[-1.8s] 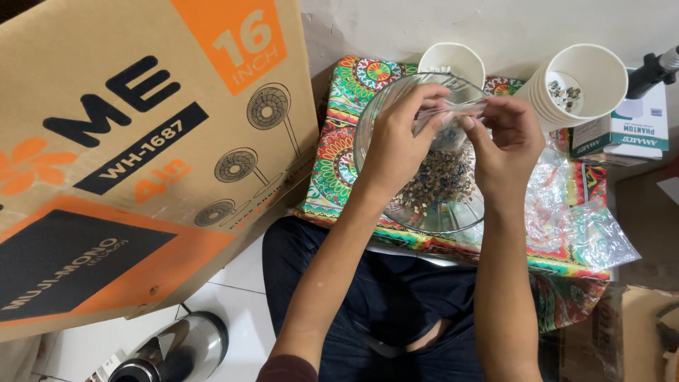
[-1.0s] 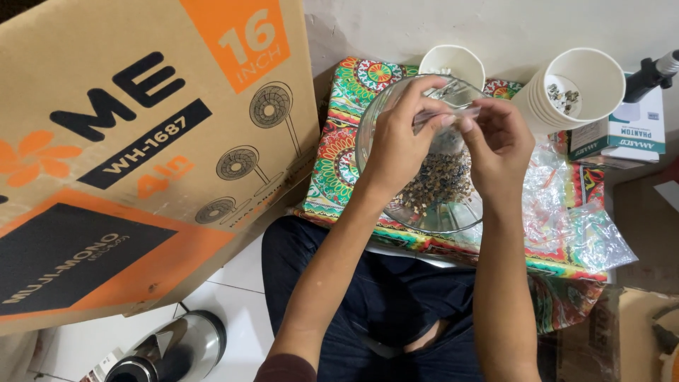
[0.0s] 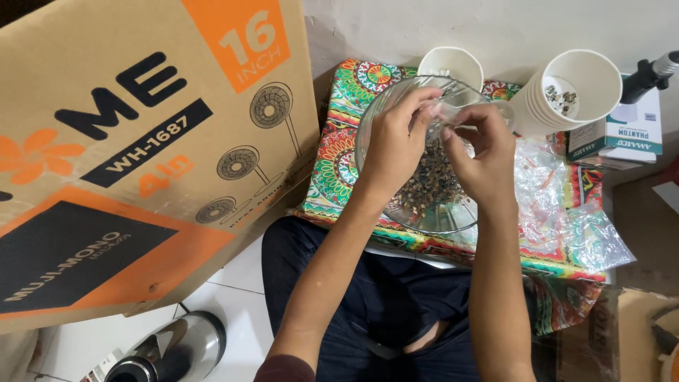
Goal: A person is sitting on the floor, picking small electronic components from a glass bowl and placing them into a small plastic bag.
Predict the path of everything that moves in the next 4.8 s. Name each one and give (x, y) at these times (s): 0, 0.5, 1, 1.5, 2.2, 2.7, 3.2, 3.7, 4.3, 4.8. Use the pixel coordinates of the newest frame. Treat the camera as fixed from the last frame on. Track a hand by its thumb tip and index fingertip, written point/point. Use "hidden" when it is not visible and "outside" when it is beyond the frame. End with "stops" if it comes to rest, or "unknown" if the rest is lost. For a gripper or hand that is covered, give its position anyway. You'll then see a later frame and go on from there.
small clear zip bag filled with components: (440, 125) (440, 125) (449, 125) (454, 126) (453, 127) (452, 130) (454, 132) (457, 128) (454, 132) (457, 126)
left hand: (437, 104)/(442, 88) (441, 103)/(446, 98) (437, 102)/(443, 96) (450, 112)/(449, 100) (450, 118)/(451, 98) (449, 120)/(451, 101) (455, 124)/(453, 104) (454, 119)/(451, 97) (455, 121)/(452, 96) (451, 116)/(449, 95)
right hand: (442, 127)/(458, 119) (444, 128)/(443, 130) (462, 121)/(485, 99) (465, 116)/(501, 92) (464, 117)/(512, 86) (461, 119)/(488, 101) (458, 123)/(497, 100) (470, 115)/(504, 95) (461, 120)/(498, 99) (469, 114)/(497, 99)

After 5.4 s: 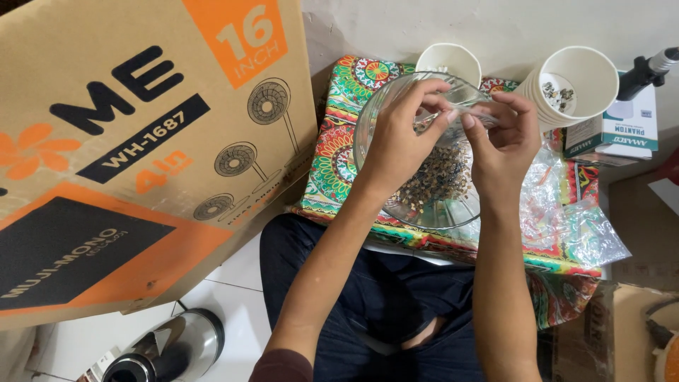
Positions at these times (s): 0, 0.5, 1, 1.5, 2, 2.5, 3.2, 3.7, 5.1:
small clear zip bag filled with components: (454, 123) (458, 121) (478, 119) (549, 220) (531, 235) (523, 232) (523, 232) hidden hidden
left hand: (454, 115)/(450, 88) (456, 106)/(459, 86) (463, 100)/(457, 76) (515, 224)/(541, 182) (505, 237)/(514, 204) (502, 240)/(506, 219) (473, 235)/(492, 216) (501, 244)/(527, 235) (426, 108)/(426, 97)
right hand: (461, 115)/(495, 94) (462, 108)/(494, 90) (471, 127)/(500, 98) (549, 208)/(600, 191) (528, 219)/(546, 216) (530, 220)/(552, 198) (493, 231)/(489, 207) (514, 224)/(516, 210) (434, 147)/(467, 79)

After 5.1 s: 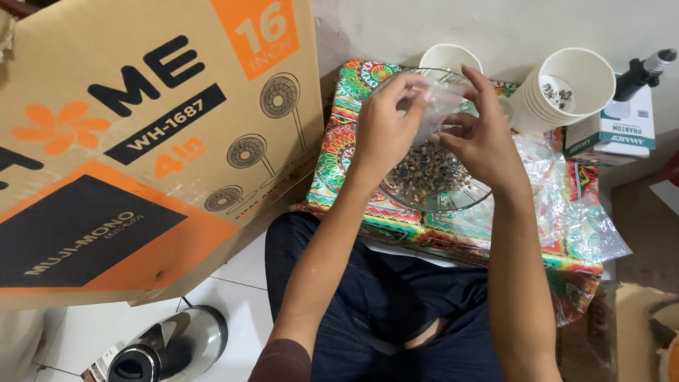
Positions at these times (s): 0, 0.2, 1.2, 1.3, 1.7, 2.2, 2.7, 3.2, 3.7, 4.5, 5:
small clear zip bag, nearly empty: (437, 108) (444, 93) (439, 105) (442, 107) (444, 113) (452, 127) (453, 123) (451, 116) (452, 105) (454, 108) (459, 123)
left hand: (428, 97)/(429, 86) (427, 97)/(427, 86) (423, 110)/(429, 100) (424, 110)/(430, 98) (441, 123)/(442, 109) (443, 137)/(449, 118) (447, 133)/(454, 113) (441, 124)/(450, 102) (436, 114)/(454, 93) (438, 110)/(451, 90) (451, 134)/(454, 114)
right hand: (436, 137)/(470, 69) (433, 129)/(467, 75) (461, 120)/(460, 120) (467, 113)/(467, 113) (505, 112)/(497, 113) (517, 118)/(512, 114) (487, 115)/(491, 86) (447, 139)/(455, 123) (466, 119)/(463, 118) (488, 112)/(498, 104) (528, 113)/(539, 116)

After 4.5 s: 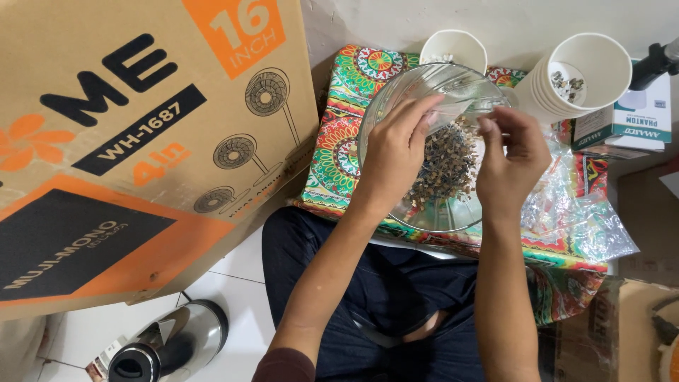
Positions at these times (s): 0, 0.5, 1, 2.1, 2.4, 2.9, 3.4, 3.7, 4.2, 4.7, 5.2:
small clear zip bag, nearly empty: (447, 112) (452, 128) (455, 133) (449, 126) (447, 127) (445, 116) (441, 110) (443, 110) (447, 120) (451, 125) (453, 124)
left hand: (430, 114)/(443, 94) (444, 139)/(447, 118) (445, 142)/(452, 122) (443, 132)/(449, 113) (443, 133)/(450, 113) (435, 121)/(444, 106) (431, 112)/(443, 99) (431, 115)/(441, 99) (439, 133)/(439, 114) (448, 132)/(452, 115) (449, 132)/(455, 113)
right hand: (483, 115)/(494, 106) (525, 117)/(536, 119) (508, 120)/(520, 120) (500, 125)/(472, 109) (494, 133)/(465, 116) (481, 132)/(478, 109) (449, 138)/(443, 125) (467, 129)/(460, 109) (497, 131)/(510, 101) (493, 129)/(496, 99) (476, 137)/(501, 100)

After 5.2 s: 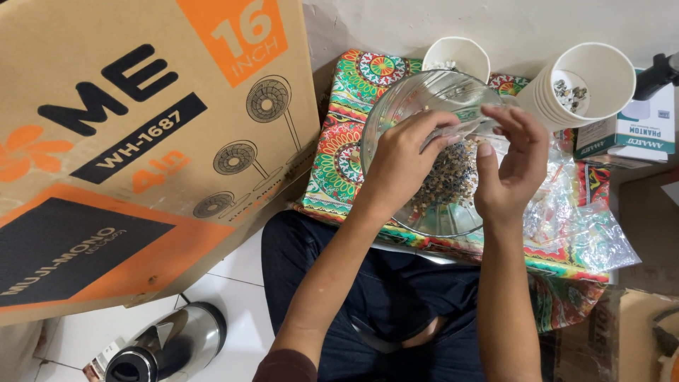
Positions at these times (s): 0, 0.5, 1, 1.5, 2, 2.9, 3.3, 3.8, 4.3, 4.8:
small clear zip bag, nearly empty: (457, 129) (457, 128) (450, 121) (447, 119) (459, 122) (459, 136) (460, 135) (458, 129) (445, 119) (445, 117)
left hand: (454, 137)/(460, 119) (455, 136)/(459, 118) (445, 127)/(449, 114) (442, 125)/(445, 109) (448, 130)/(448, 111) (453, 148)/(456, 129) (454, 145)/(455, 127) (452, 135)/(456, 120) (440, 121)/(442, 108) (440, 122)/(439, 107)
right hand: (480, 143)/(507, 106) (478, 140)/(481, 112) (455, 148)/(457, 125) (471, 128)/(467, 125) (503, 122)/(512, 121) (508, 125)/(523, 121) (512, 123)/(520, 119) (499, 132)/(496, 110) (450, 144)/(451, 140) (486, 119)/(483, 124)

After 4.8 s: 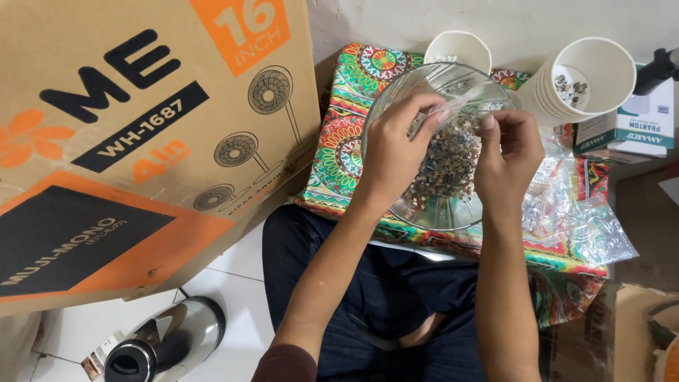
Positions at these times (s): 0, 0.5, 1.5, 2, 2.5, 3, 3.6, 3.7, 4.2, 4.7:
left hand: (445, 115)/(444, 100) (444, 112)/(443, 98) (445, 117)/(444, 99) (442, 118)/(443, 102) (442, 131)/(445, 114) (446, 135)/(449, 117) (448, 134)/(450, 116) stops
right hand: (490, 113)/(487, 118) (495, 109)/(494, 109) (512, 114)/(513, 110) (518, 116)/(525, 110) (514, 121)/(519, 115) (512, 121)/(516, 114) (503, 120)/(505, 114) (497, 120)/(497, 114) (496, 122)/(496, 117) (505, 124)/(504, 118)

